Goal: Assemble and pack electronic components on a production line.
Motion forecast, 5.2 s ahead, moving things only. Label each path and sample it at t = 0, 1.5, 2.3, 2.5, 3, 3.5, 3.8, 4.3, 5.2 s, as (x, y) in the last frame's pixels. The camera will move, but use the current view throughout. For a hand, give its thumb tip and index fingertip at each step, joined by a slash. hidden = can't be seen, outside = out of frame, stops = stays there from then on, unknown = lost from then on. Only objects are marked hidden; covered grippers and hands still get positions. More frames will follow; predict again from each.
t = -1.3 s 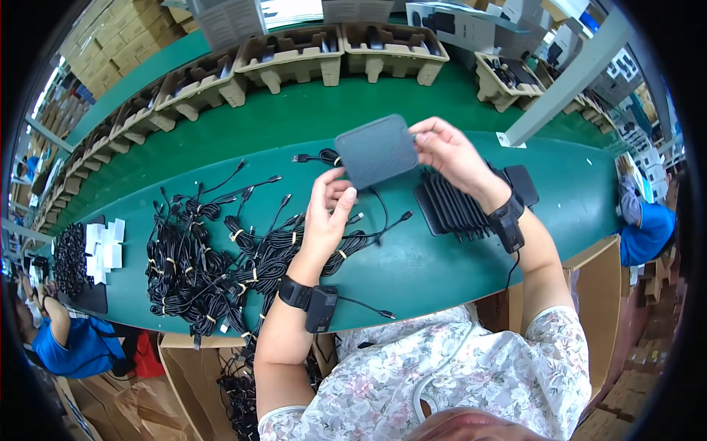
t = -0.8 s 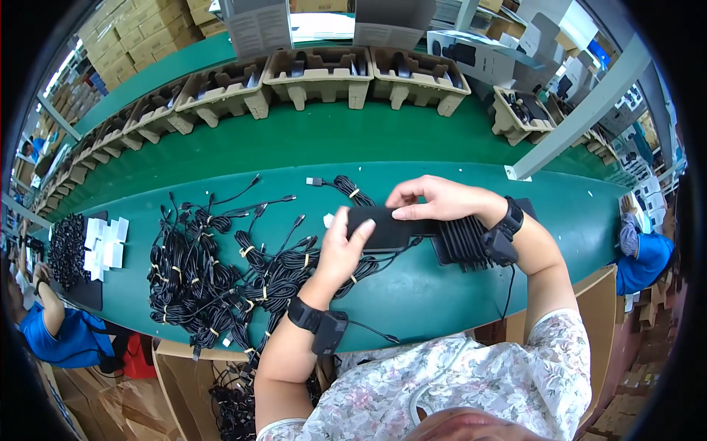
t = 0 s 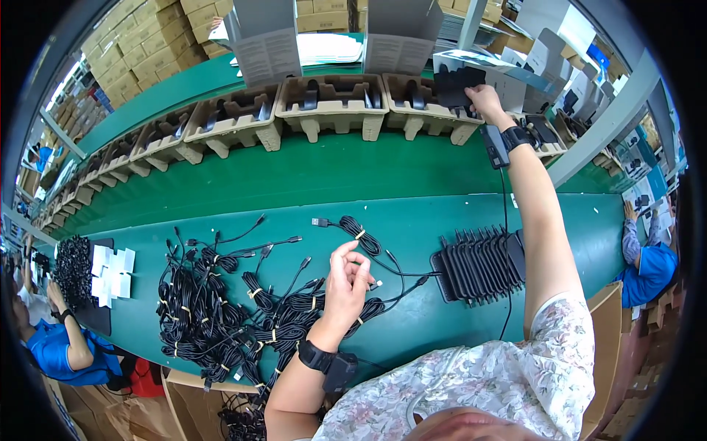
coiled black USB cable: (360, 235) (336, 238) (315, 248) (311, 254) (339, 300) (430, 89) (431, 82) hidden hidden
right hand: (463, 86)/(468, 93) (361, 234)/(373, 222) (345, 206)/(329, 184) (343, 216)/(325, 199) (365, 281)/(351, 262) (438, 91)/(438, 77) (438, 81)/(442, 78) (430, 79)/(434, 77) (429, 90)/(426, 85)

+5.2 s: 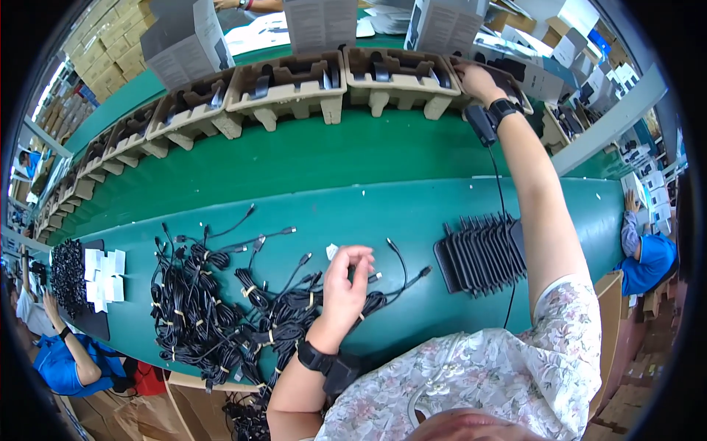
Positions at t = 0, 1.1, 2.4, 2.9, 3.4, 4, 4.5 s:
black rectangular plate: hidden (403, 268) (431, 49) (423, 98) stops
coiled black USB cable: hidden hidden (356, 297) (356, 297) (304, 294) (354, 220) (376, 207)
left hand: (365, 260)/(368, 253) (394, 273)/(382, 246) (354, 255)/(350, 241) (395, 283)/(385, 280) (406, 294)/(415, 277) (349, 247)/(355, 238) (377, 257)/(372, 242)
right hand: (460, 74)/(456, 68) (435, 216)/(439, 211) (446, 53)/(450, 50) (317, 242)/(319, 230) (311, 297)/(313, 281) (356, 234)/(345, 231) (384, 213)/(370, 189)

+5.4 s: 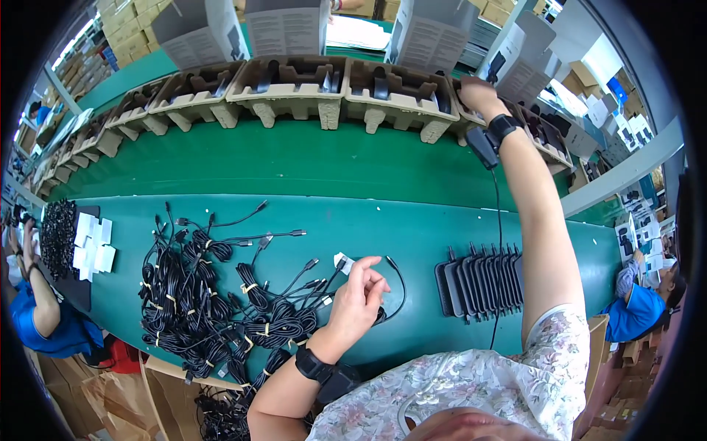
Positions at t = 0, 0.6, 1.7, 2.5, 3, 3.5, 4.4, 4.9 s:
black rectangular plate: hidden hidden hidden (410, 225) (385, 257) (449, 86) hidden hidden
right hand: (458, 89)/(465, 87) (458, 95)/(464, 91) (475, 110)/(473, 105) (435, 206)/(444, 210) (402, 242)/(398, 226) (459, 89)/(461, 93) (448, 256)/(440, 247) (445, 327)/(442, 324)

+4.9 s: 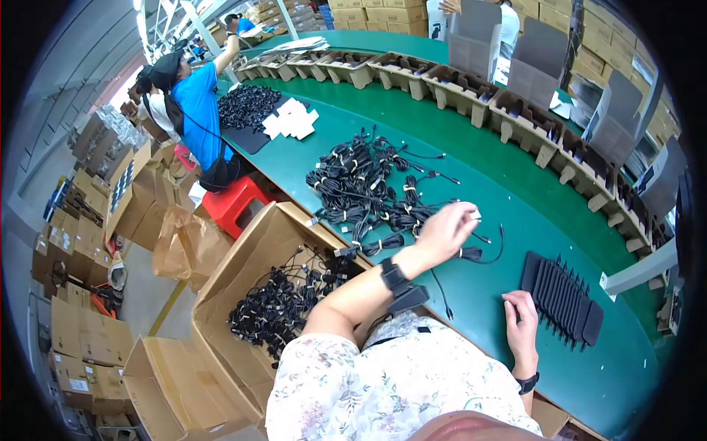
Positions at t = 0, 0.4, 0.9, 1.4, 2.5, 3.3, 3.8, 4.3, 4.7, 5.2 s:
coiled black USB cable: hidden hidden hidden hidden (426, 219) (502, 214) (608, 151) hidden hidden hidden
left hand: (472, 223)/(471, 210) (410, 249)/(413, 237) (393, 254)/(407, 240) (391, 256)/(404, 242) (405, 252)/(414, 246) (508, 223)/(511, 218) (479, 209)/(481, 203) stops
right hand: (509, 304)/(509, 299) (532, 319)/(531, 314) (552, 326)/(550, 320) (542, 326)/(542, 320) (418, 219)/(425, 206) (504, 220)/(507, 208) (604, 146)/(608, 145) (600, 163)/(606, 163) (588, 160)/(593, 158) (608, 165)/(612, 167)

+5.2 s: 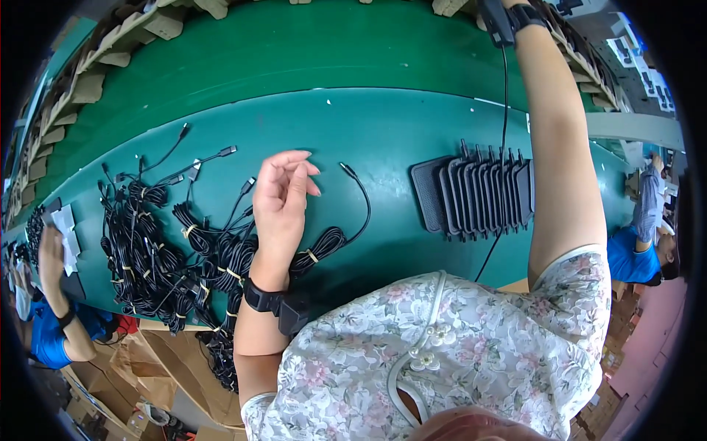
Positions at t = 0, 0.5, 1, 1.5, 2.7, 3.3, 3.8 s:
coiled black USB cable: (316, 251) (316, 251) (316, 251) (316, 251) (316, 251) (313, 191) (355, 151)
black rectangular plate: hidden hidden (426, 167) (308, 135) outside hidden hidden
left hand: (306, 169)/(307, 156) (300, 161)/(304, 151) (313, 153)/(317, 145) (309, 150)/(335, 158) (278, 159)/(305, 166) (212, 193)/(271, 205) (316, 159)/(334, 162)
right hand: outside outside (417, 134)/(431, 122) (373, 146)/(383, 132) outside (316, 191)/(314, 171) (355, 165)/(319, 157)

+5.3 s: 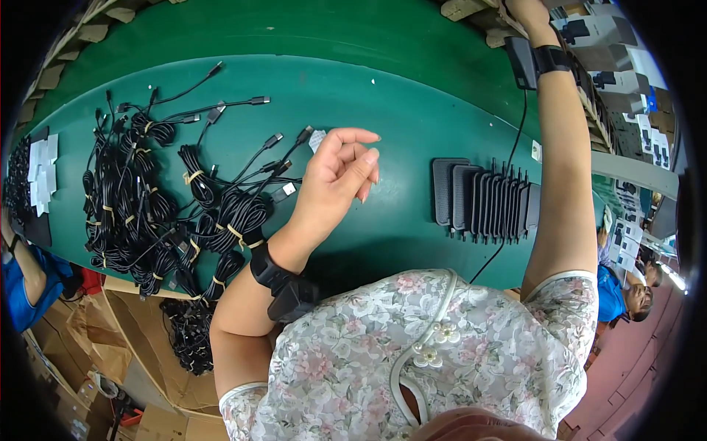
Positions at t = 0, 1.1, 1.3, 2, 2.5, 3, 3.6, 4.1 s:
black rectangular plate: (461, 198) (456, 198) (449, 208) (432, 163) (483, 71) hidden hidden hidden
coiled black USB cable: (196, 174) (196, 174) (196, 174) (196, 174) (196, 174) (196, 174) (196, 174) (253, 155)
left hand: (376, 154)/(377, 141) (383, 132)/(386, 128) (390, 137)/(391, 132) (399, 135)/(403, 135) (383, 134)/(391, 127) (380, 147)/(386, 142) (401, 148)/(404, 143) (397, 135)/(397, 107)
right hand: outside (452, 183)/(461, 145) (445, 180)/(455, 145) (440, 110)/(447, 106) (484, 34)/(476, 28) outside (355, 13)/outside (275, 144)/(247, 134)

